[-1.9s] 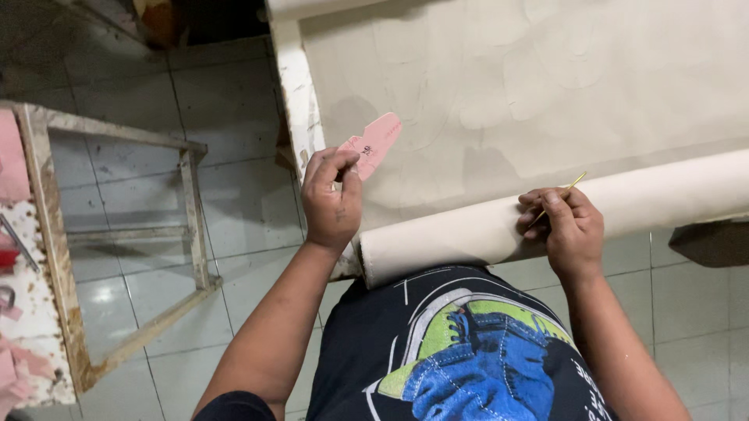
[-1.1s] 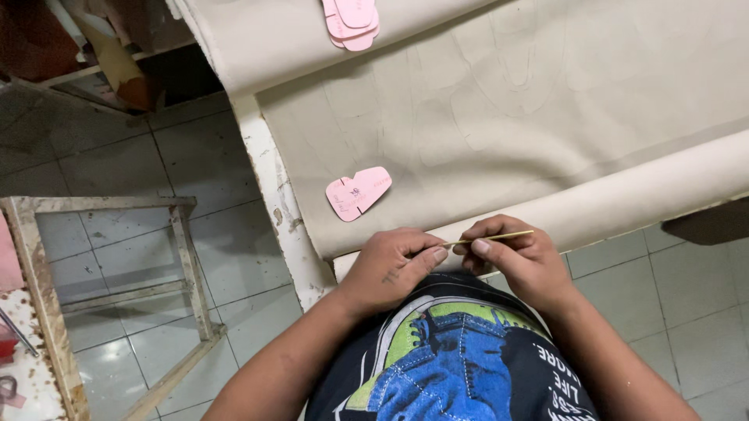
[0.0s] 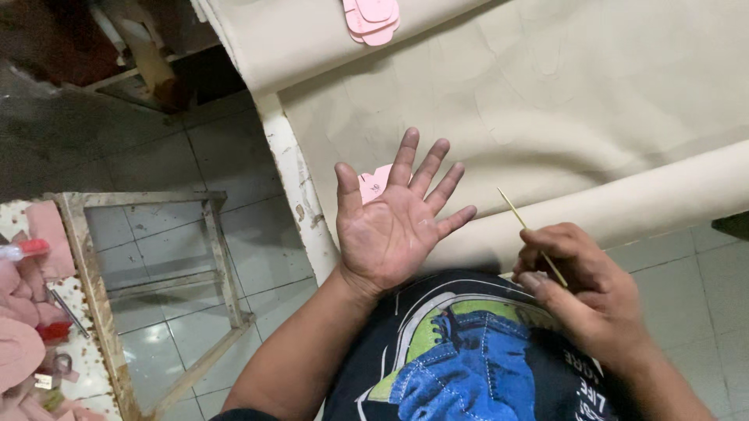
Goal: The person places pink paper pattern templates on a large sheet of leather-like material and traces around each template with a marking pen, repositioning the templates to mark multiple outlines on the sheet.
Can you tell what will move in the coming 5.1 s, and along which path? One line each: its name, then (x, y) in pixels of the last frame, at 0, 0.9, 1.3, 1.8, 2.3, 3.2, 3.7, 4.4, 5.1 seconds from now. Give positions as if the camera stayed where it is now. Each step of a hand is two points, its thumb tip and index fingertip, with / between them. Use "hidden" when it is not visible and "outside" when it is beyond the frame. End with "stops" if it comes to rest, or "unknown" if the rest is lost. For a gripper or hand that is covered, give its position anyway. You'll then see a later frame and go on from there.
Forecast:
pink notched paper template with faint writing: (376, 7) (376, 7) (376, 7) (376, 7) (376, 7) (376, 7) (376, 7) outside (479, 197)
thin yellow marking pen: (531, 236) (491, 247) (459, 244) (482, 253) (532, 228) (502, 233) (597, 156) (586, 166) (505, 168)
partly rolled beige leather sheet: (527, 129) (527, 129) (527, 129) (527, 129) (596, 117) (585, 116) (569, 108) stops
left hand: (336, 166)/(417, 131) (464, 257)/(487, 234) (446, 245)/(460, 240) (460, 261)/(454, 253) (526, 238)/(520, 231) (506, 238)/(501, 235) (505, 152)/(486, 140) outside (468, 205)/(457, 182)
right hand: (533, 281)/(526, 245) (494, 262)/(473, 256) (475, 267)/(470, 268) (519, 260)/(509, 260) (611, 218)/(610, 199) (616, 224)/(593, 175) (601, 143)/(581, 157) (598, 145)/(581, 160) (501, 182)/(487, 183)

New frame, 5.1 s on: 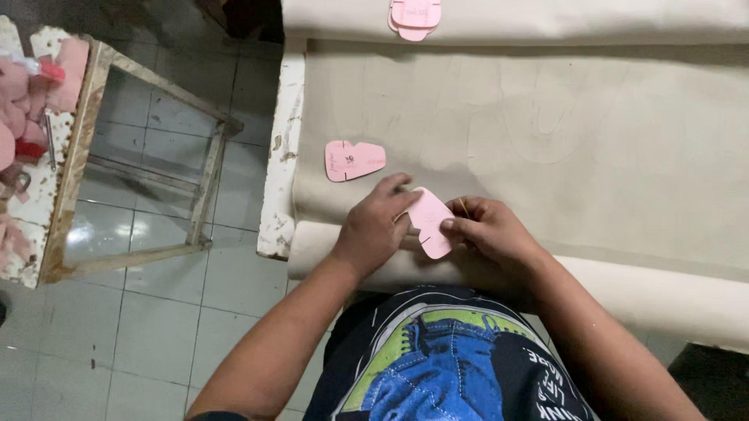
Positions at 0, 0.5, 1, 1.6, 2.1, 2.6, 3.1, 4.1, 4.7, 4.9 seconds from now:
pink paper template with bold black number: (353, 160) (353, 160) (353, 160) (353, 160) (353, 160) (353, 160) (353, 160) (359, 84) (338, 85) (338, 85)
pink notched paper template with faint writing: (431, 222) (445, 184) (418, 214) (418, 214) (418, 214) (418, 214) (418, 214) (421, 150) (443, 151) (427, 162)
thin yellow marking pen: (463, 207) (477, 190) hidden hidden hidden hidden hidden hidden hidden hidden
partly rolled beige leather sheet: (527, 181) (516, 179) (554, 187) (564, 178) (486, 134) (496, 76) (553, 129) (508, 105) stops
folded cream leather sheet: (515, 21) (515, 21) (515, 21) (515, 21) outside outside outside stops
left hand: (411, 219)/(411, 194) (399, 266)/(385, 252) (362, 290)/(382, 250) (367, 272)/(389, 241) (372, 249)/(391, 224) (362, 185)/(385, 157) (368, 234)/(377, 185) (381, 122)/(379, 76) (384, 123)/(380, 126) (410, 166)/(414, 158)
right hand: (453, 217)/(444, 213) (459, 197)/(457, 190) (602, 283)/(629, 263) (575, 89)/(592, 52) unknown

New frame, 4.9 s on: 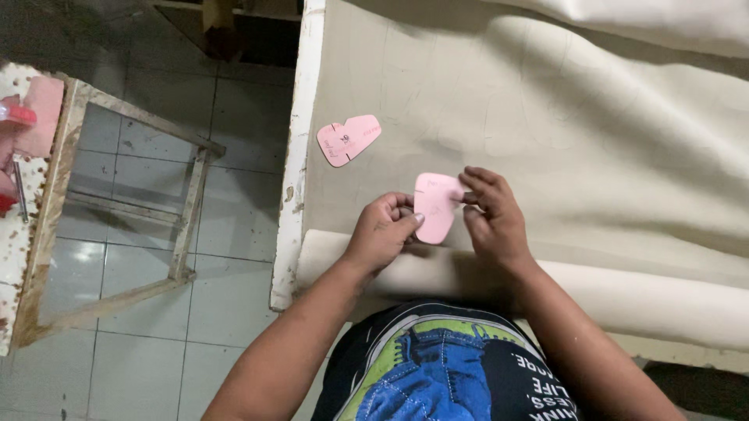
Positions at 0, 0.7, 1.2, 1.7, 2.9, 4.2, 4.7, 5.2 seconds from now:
pink notched paper template with faint writing: (435, 207) (426, 188) (425, 187) (422, 185) (421, 187) (421, 186) (425, 181) (424, 175)
thin yellow marking pen: hidden (457, 183) (451, 194) (448, 197) hidden hidden (456, 163) hidden
left hand: (423, 217)/(424, 205) (404, 213)/(404, 167) (404, 214)/(401, 169) (393, 206)/(399, 166) (402, 211)/(402, 169) (405, 211)/(402, 169) (420, 218)/(418, 197) (431, 252)/(431, 216)
right hand: (469, 205)/(463, 181) (433, 187)/(445, 176) (435, 220)/(446, 179) (430, 217)/(442, 182) (432, 216)/(446, 165) (432, 212)/(445, 165) (445, 169)/(443, 156) (409, 205)/(409, 200)

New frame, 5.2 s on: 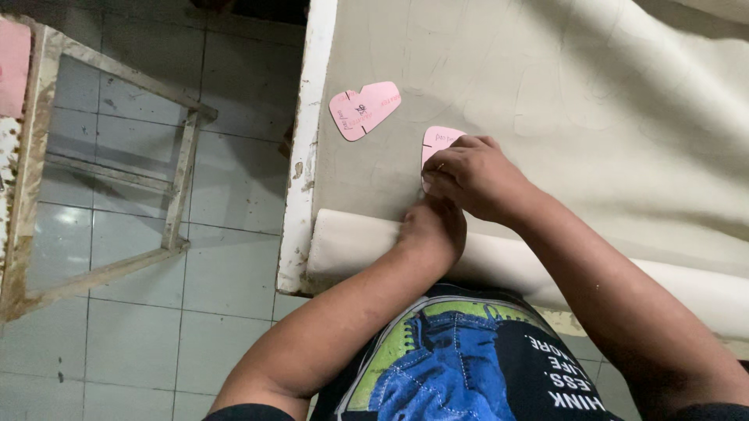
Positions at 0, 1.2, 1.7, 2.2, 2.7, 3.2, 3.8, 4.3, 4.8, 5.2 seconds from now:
thin yellow marking pen: hidden hidden hidden hidden hidden (445, 136) (464, 126) (487, 136) (487, 155) (488, 158)
left hand: (445, 233)/(446, 195) (449, 222)/(437, 182) (446, 235)/(442, 199) (441, 223)/(442, 181) (447, 219)/(441, 181) (445, 207)/(441, 177) (448, 198)/(443, 180) (442, 178)/(448, 166) (431, 179)/(447, 160) (437, 176)/(448, 162)
right hand: (430, 184)/(429, 178) (437, 170)/(429, 151) (431, 184)/(429, 178) (434, 158)/(429, 150) (443, 148)/(442, 145) (437, 140)/(433, 134) (456, 131)/(452, 128) (481, 139)/(477, 135) (481, 159)/(479, 153) (478, 159)/(474, 154)

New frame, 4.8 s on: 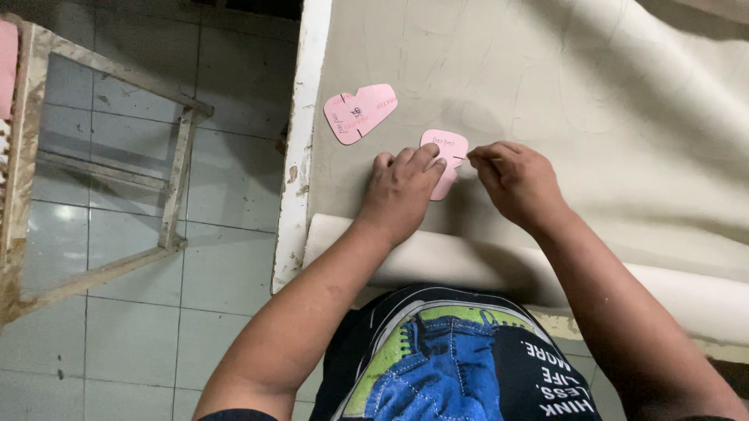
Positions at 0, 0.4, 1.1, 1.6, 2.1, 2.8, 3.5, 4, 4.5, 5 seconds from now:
pink notched paper template with faint writing: (444, 161) (445, 162) (445, 164) (443, 164) (442, 164) (443, 164) (419, 141) (440, 167) (471, 198) (468, 203)
thin yellow marking pen: (482, 159) (483, 162) (473, 179) (460, 200) (448, 209) (447, 210) (486, 195) (514, 185) (515, 182) (510, 189)
left hand: (427, 183)/(443, 164) (433, 180)/(444, 166) (427, 188)/(439, 167) (427, 188)/(435, 172) (419, 175)/(435, 170) (426, 182)/(434, 172) (409, 138)/(411, 128) (419, 180)/(422, 170) (454, 218)/(458, 207) (446, 226)/(452, 212)
right hand: (477, 163)/(474, 157) (474, 163)/(469, 158) (468, 184)/(462, 177) (459, 204)/(454, 198) (442, 209)/(439, 202) (441, 210)/(438, 203) (525, 191)/(517, 178) (501, 193)/(497, 183) (501, 193)/(488, 189) (497, 200)/(493, 199)

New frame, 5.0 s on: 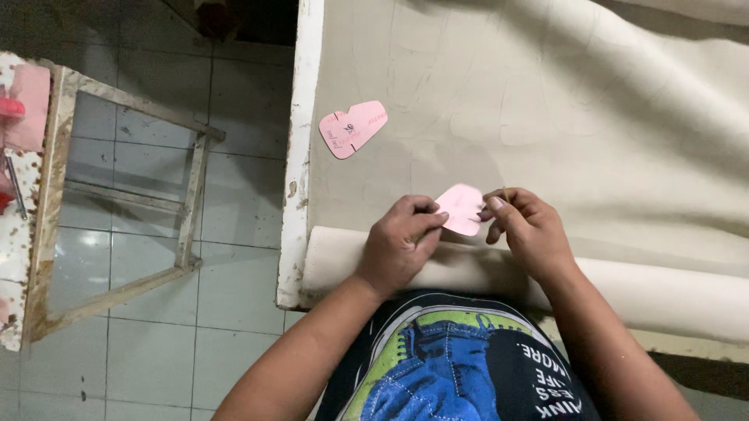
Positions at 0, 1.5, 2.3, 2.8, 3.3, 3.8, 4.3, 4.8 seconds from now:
pink notched paper template with faint writing: (460, 209) (471, 183) (471, 184) (471, 182) (468, 175) (468, 175) (474, 178) (476, 175)
thin yellow marking pen: (503, 194) (512, 168) (505, 168) (500, 158) (497, 157) (495, 156) (492, 155) (510, 161)
left hand: (438, 233)/(443, 219) (447, 216)/(451, 186) (447, 214)/(451, 186) (461, 238)/(465, 204) (462, 246)/(465, 210) (467, 234)/(467, 206) (473, 225)/(472, 208) (474, 221)/(484, 189)
right hand: (491, 206)/(487, 205) (487, 178)/(494, 174) (484, 179)/(492, 176) (490, 160)/(492, 161) (460, 187)/(461, 181) (465, 179)/(465, 173) (486, 156)/(484, 152) (503, 163)/(502, 157)

